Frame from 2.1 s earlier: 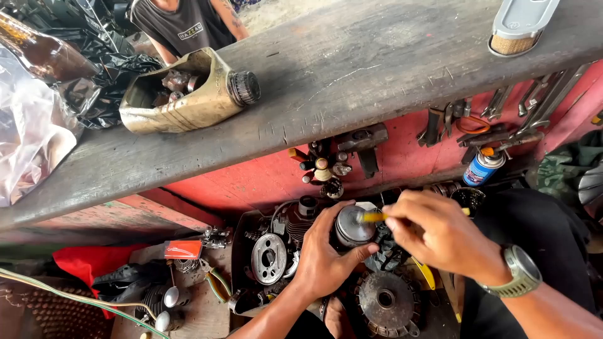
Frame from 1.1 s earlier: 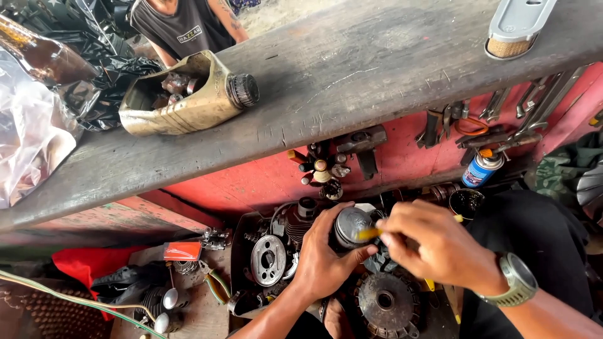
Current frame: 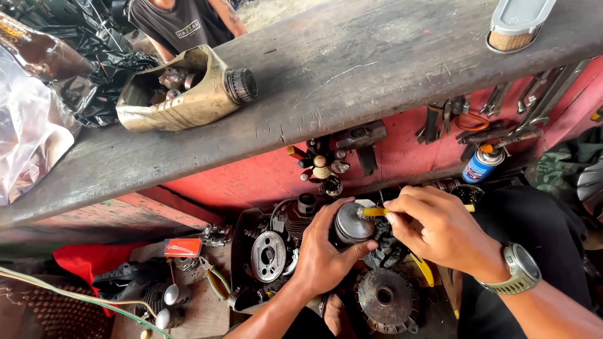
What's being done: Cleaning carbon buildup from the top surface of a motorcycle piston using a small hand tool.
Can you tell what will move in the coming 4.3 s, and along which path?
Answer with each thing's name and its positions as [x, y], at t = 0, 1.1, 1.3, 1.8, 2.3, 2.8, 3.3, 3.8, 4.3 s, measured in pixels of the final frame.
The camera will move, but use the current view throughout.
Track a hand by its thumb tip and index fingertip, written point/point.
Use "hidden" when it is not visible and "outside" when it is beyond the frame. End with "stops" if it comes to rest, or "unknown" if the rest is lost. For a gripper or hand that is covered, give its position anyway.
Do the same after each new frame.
small yellow wire brush: [380, 212] [373, 229] [375, 227] [382, 211] [377, 224] [376, 226] [383, 212] [377, 225] [377, 229]
right hand: [391, 217]/[390, 210] [384, 232]/[383, 229] [384, 231]/[385, 227] [394, 216]/[391, 208] [386, 227]/[386, 223] [386, 231]/[387, 226] [393, 216]/[392, 210] [387, 229]/[387, 225] [387, 231]/[386, 228]

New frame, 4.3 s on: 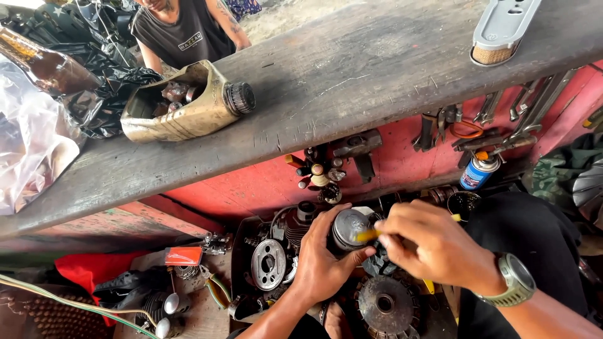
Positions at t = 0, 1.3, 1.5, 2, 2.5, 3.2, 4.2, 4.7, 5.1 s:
small yellow wire brush: [372, 234] [375, 229] [372, 236] [381, 217] [372, 239] [375, 228] [377, 228] [375, 234] [373, 240]
right hand: [382, 237]/[381, 233] [384, 234]/[383, 228] [381, 238]/[381, 233] [392, 220]/[391, 215] [382, 241]/[381, 236] [384, 233]/[384, 229] [386, 232]/[385, 228] [385, 237]/[383, 231] [382, 241]/[381, 236]

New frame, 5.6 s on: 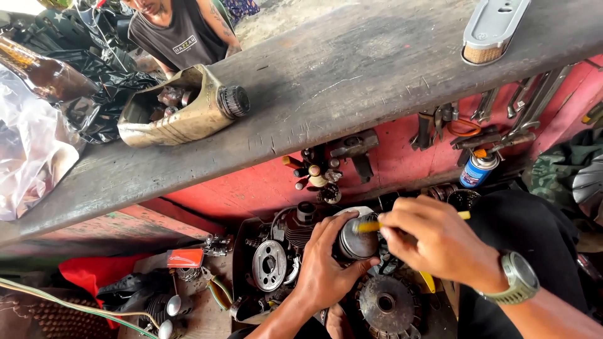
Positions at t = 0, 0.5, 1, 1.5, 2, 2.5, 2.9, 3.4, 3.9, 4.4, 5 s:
silver metal piston: [357, 238] [357, 238] [359, 240] [362, 243] [364, 245] [365, 248] [358, 243] [350, 239] [351, 241] [344, 237] [340, 238]
small yellow wire brush: [375, 226] [370, 238] [373, 233] [377, 229] [375, 240] [380, 227] [395, 207] [396, 207] [403, 203] [401, 204] [384, 219]
left hand: [381, 262]/[357, 213] [382, 262]/[356, 213] [382, 265]/[360, 216] [384, 266]/[362, 217] [387, 272]/[353, 222] [388, 273]/[359, 226] [380, 262]/[355, 219] [371, 251]/[345, 215] [375, 257]/[343, 222] [354, 241]/[341, 220] [325, 222]/[349, 221]
right hand: [384, 232]/[383, 225] [380, 241]/[380, 234] [382, 238]/[383, 233] [384, 235]/[386, 231] [384, 242]/[382, 236] [388, 231]/[389, 227] [399, 214]/[394, 208] [397, 216]/[392, 207] [392, 223]/[390, 193] [390, 221]/[384, 193] [381, 228]/[383, 220]

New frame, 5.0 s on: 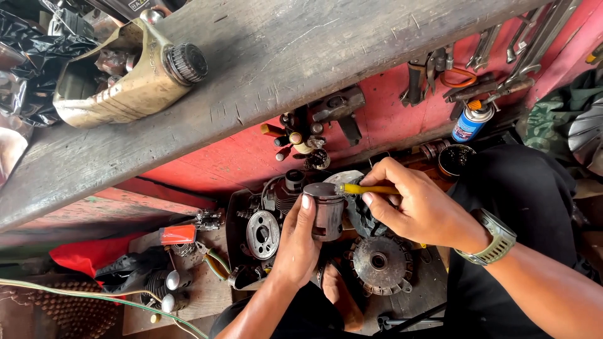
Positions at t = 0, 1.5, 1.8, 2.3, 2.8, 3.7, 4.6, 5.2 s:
silver metal piston: [324, 211] [339, 220] [340, 220] [328, 217] [323, 214] [324, 216] [327, 220] [329, 224]
small yellow wire brush: [369, 189] [367, 189] [365, 189] [379, 164] [366, 191] [365, 200] stops
left hand: [307, 196]/[333, 192] [324, 213]/[335, 194] [324, 213]/[333, 194] [303, 203]/[341, 195] [297, 197]/[337, 187] [305, 202]/[328, 190] [306, 209]/[330, 195] [305, 214]/[332, 197]
right hand: [367, 199]/[368, 190] [352, 213]/[343, 171] [357, 216]/[343, 169] [384, 170]/[376, 158] [368, 197]/[370, 190] [367, 203]/[364, 197] stops

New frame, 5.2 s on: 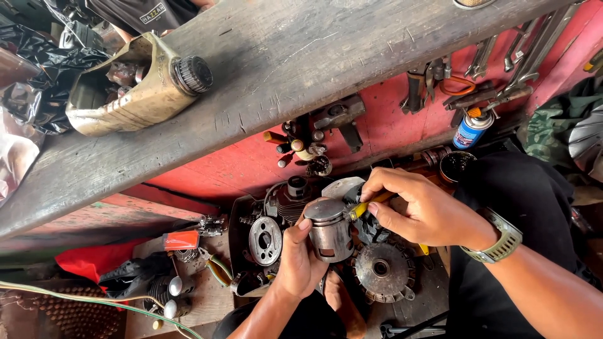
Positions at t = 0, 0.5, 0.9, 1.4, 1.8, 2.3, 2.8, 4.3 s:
small yellow wire brush: [365, 207] [365, 207] [365, 208] [365, 207] [365, 211] [365, 213] [365, 213] [365, 221]
right hand: [369, 207]/[363, 205] [370, 208]/[364, 206] [371, 208]/[364, 207] [370, 208]/[365, 207] [371, 210]/[365, 209] [371, 213]/[365, 209] [371, 213]/[365, 209] [371, 220]/[363, 219]

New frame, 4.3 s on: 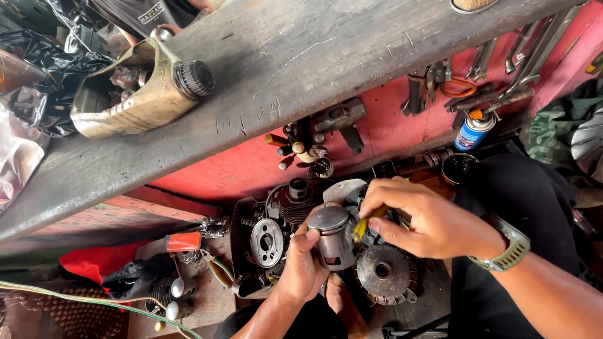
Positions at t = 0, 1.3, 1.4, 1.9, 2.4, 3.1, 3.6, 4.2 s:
small yellow wire brush: [366, 223] [367, 215] [364, 226] [366, 218] [368, 213] [367, 219] [368, 211] [361, 222]
right hand: [372, 223]/[364, 222] [373, 213]/[367, 212] [373, 224]/[363, 223] [373, 215]/[367, 213] [375, 212]/[367, 211] [375, 216]/[367, 215] [376, 211]/[367, 208] [371, 217]/[363, 216]

